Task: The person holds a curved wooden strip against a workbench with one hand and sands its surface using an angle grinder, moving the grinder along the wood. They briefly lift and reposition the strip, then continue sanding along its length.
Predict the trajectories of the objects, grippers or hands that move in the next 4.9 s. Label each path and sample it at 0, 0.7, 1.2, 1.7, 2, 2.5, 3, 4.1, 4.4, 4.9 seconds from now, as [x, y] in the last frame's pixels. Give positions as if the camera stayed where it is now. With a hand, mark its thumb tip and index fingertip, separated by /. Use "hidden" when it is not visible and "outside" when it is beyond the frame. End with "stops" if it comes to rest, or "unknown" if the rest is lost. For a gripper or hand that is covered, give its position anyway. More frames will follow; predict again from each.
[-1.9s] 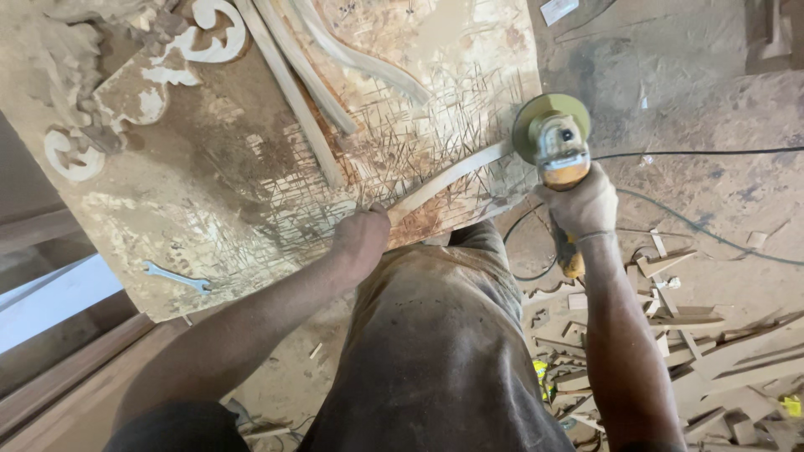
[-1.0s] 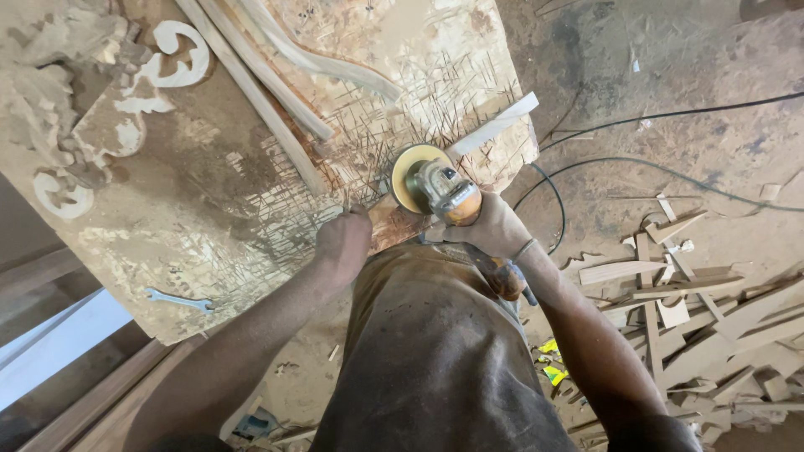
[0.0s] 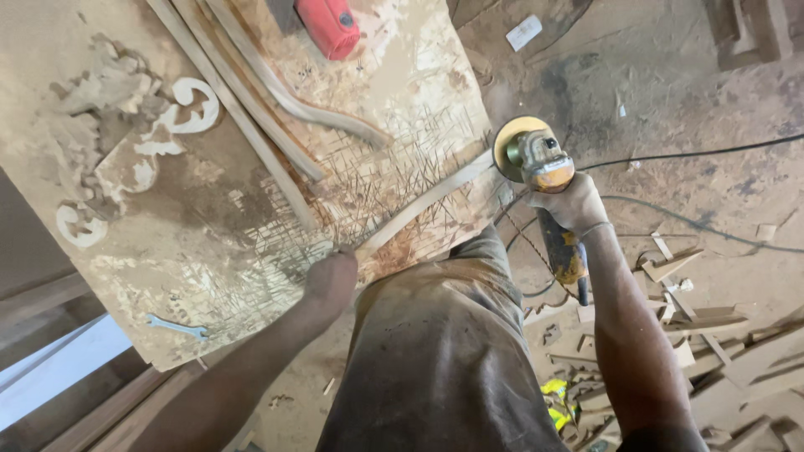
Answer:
orange angle grinder with sanding disc: [553, 186] [630, 174] [607, 193] [507, 229] [463, 238] [501, 188] [470, 232] [461, 242] [470, 224] [530, 174]
short curved wooden strip: [430, 196] [433, 184] [429, 166] [440, 180] [443, 178] [441, 181] [443, 175] [445, 178] [441, 184] [438, 184]
left hand: [338, 272]/[337, 252] [392, 240]/[381, 231] [402, 215]/[386, 199] [407, 234]/[389, 225] [408, 235]/[390, 230] [405, 234]/[390, 228] [406, 237]/[389, 231] [410, 242]/[389, 237] [404, 244]/[387, 239] [396, 239]/[381, 231]
right hand: [528, 199]/[540, 187] [614, 177]/[614, 166] [591, 205]/[593, 188] [484, 249]/[501, 223] [446, 258]/[468, 231] [476, 213]/[495, 189] [456, 251]/[481, 224] [448, 258]/[470, 231] [462, 245]/[480, 215] [508, 197]/[521, 178]

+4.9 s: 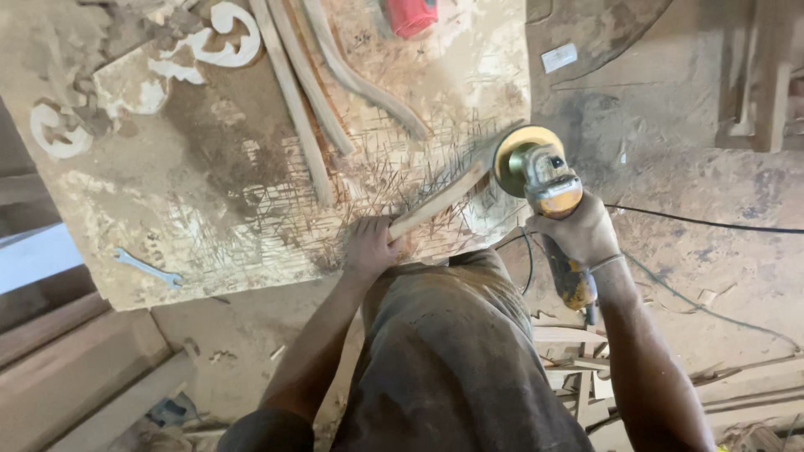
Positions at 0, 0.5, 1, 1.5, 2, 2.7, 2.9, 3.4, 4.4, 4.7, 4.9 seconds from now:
orange angle grinder with sanding disc: [557, 206] [484, 242] [501, 226] [570, 171] [499, 222] [587, 162] [558, 195] [521, 208] [498, 222] [553, 184] [571, 160]
right hand: [531, 222]/[546, 207] [467, 265]/[490, 236] [487, 248]/[504, 224] [548, 188]/[571, 172] [487, 246]/[496, 220] [564, 182]/[598, 163] [535, 212]/[549, 193] [505, 229]/[518, 205] [486, 249]/[496, 221] [531, 200]/[554, 185] [550, 180]/[583, 160]

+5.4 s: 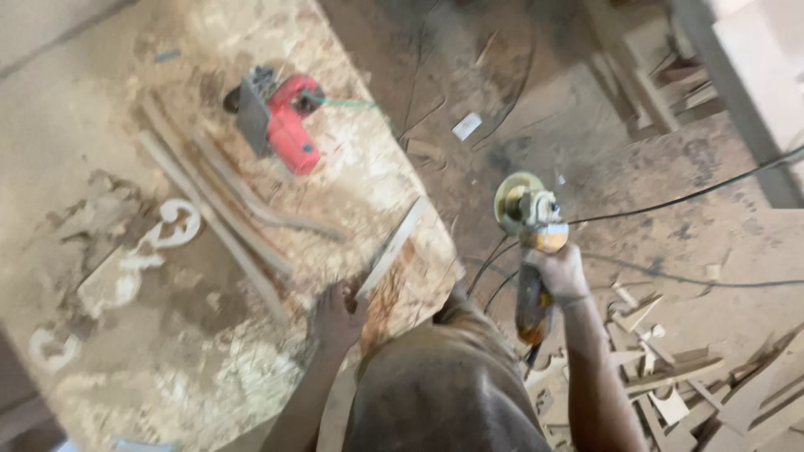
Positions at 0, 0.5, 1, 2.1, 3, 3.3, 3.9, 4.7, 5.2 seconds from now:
orange angle grinder with sanding disc: [541, 244] [588, 266] [539, 272] [451, 304] [478, 250] [452, 284] [460, 273] [462, 189] [453, 169]
short curved wooden strip: [388, 254] [321, 187] [401, 243] [390, 272] [391, 277] [384, 282] [386, 281] [303, 313] [303, 313]
left hand: [369, 295]/[351, 278] [389, 205]/[394, 215] [383, 232]/[397, 241] [360, 314]/[346, 306] [351, 322]/[342, 316] [350, 324]/[340, 312] [349, 321]/[339, 314] [404, 287]/[376, 267] [473, 267]/[440, 214]
right hand: [528, 254]/[527, 244] [571, 263]/[571, 259] [522, 277]/[528, 263] [435, 324]/[444, 304] [460, 271]/[473, 257] [437, 307]/[445, 283] [448, 292]/[456, 275] [455, 186]/[451, 179] [450, 159]/[442, 154]

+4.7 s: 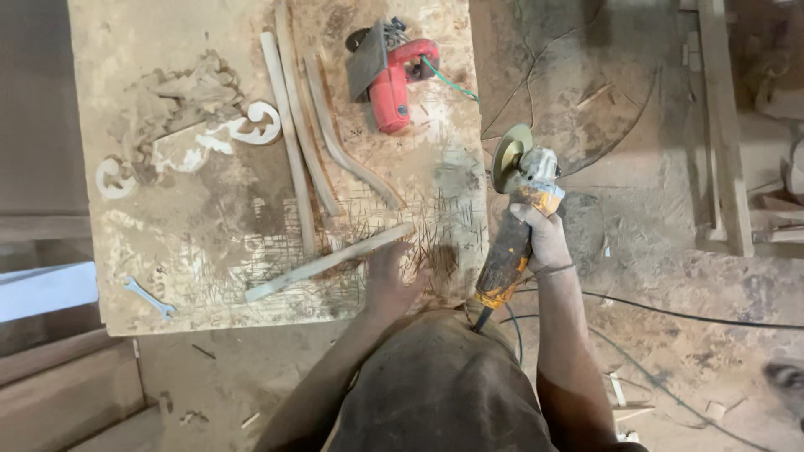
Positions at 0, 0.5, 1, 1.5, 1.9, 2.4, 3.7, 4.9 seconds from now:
orange angle grinder with sanding disc: [524, 216] [525, 194] [501, 205] [459, 213] [448, 229] [443, 232] stops
left hand: [428, 279]/[411, 249] [502, 290]/[495, 229] [497, 259]/[501, 242] [469, 271]/[450, 256] [453, 276]/[428, 256] [453, 277]/[426, 252] [450, 273]/[427, 251] [446, 273]/[418, 254]
right hand: [518, 210]/[517, 202] [526, 184]/[520, 176] [505, 192]/[490, 186] [452, 209]/[445, 206] [439, 247]/[445, 241] [437, 256]/[448, 245] stops

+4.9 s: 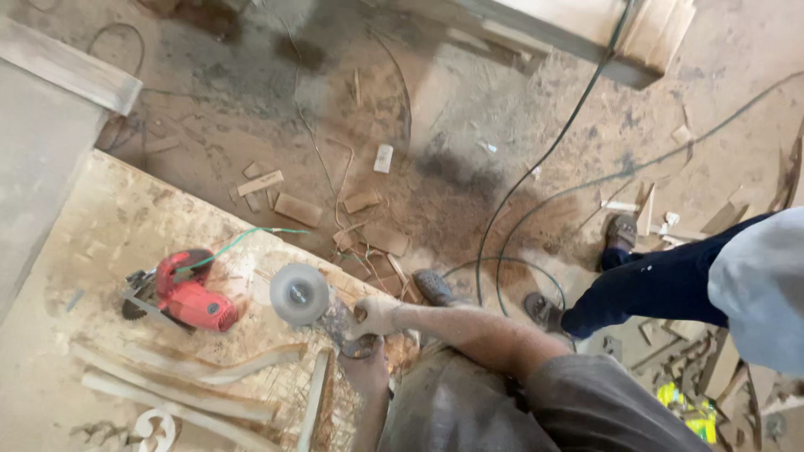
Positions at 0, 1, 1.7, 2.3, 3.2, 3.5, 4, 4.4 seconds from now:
orange angle grinder with sanding disc: [335, 321] [337, 287] [437, 271] [438, 294] [425, 322] [426, 323] [387, 356] [393, 325]
short curved wooden strip: [314, 402] [314, 402] [314, 402] [314, 402] [340, 356] [343, 360] [350, 363] [351, 364]
left hand: [380, 337]/[353, 348] [255, 291]/[221, 276] [401, 367]/[392, 342] [327, 420]/[318, 416] [352, 400]/[339, 397] [350, 409]/[334, 407] [346, 413]/[340, 423] [344, 420]/[339, 429]
right hand: [348, 340]/[357, 318] [333, 290]/[313, 294] [438, 266]/[441, 253] [436, 278]/[432, 271] [419, 330]/[410, 311] [421, 336]/[413, 318] [394, 379]/[391, 353] [397, 345]/[397, 324]

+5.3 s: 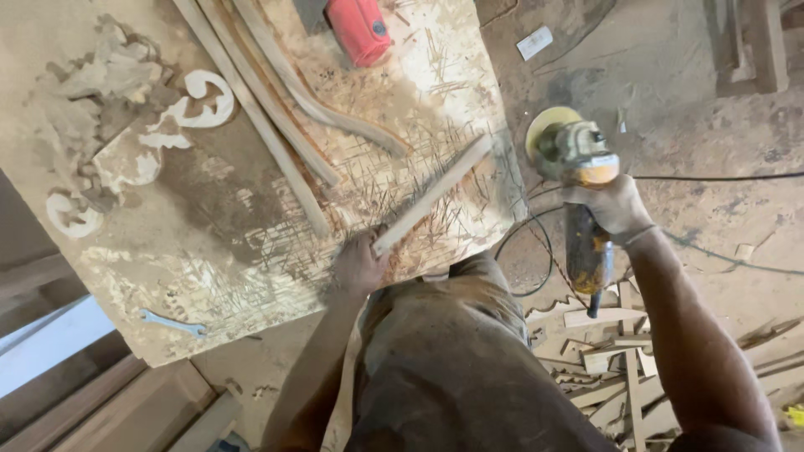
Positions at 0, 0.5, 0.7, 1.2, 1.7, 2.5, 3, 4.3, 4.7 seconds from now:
orange angle grinder with sanding disc: [588, 186] [594, 269] [579, 260] [474, 222] [486, 215] [510, 216] [488, 208] [458, 233] [519, 190]
short curved wooden strip: [431, 197] [413, 195] [402, 206] [408, 214] [409, 213] [405, 201] [381, 210] [404, 220] [410, 210]
left hand: [389, 248]/[374, 238] [367, 269]/[356, 246] [354, 275]/[339, 263] [344, 278]/[339, 274] [338, 278]/[334, 269] [329, 260]/[327, 252] [355, 233]/[349, 226] [335, 286]/[334, 279] [338, 280]/[336, 275]
right hand: [570, 197]/[572, 184] [582, 270]/[583, 247] [557, 265]/[561, 244] [462, 245]/[478, 226] [473, 234]/[488, 219] [484, 234]/[502, 223] [470, 232]/[486, 217] [444, 256]/[461, 236] [493, 208]/[517, 196]

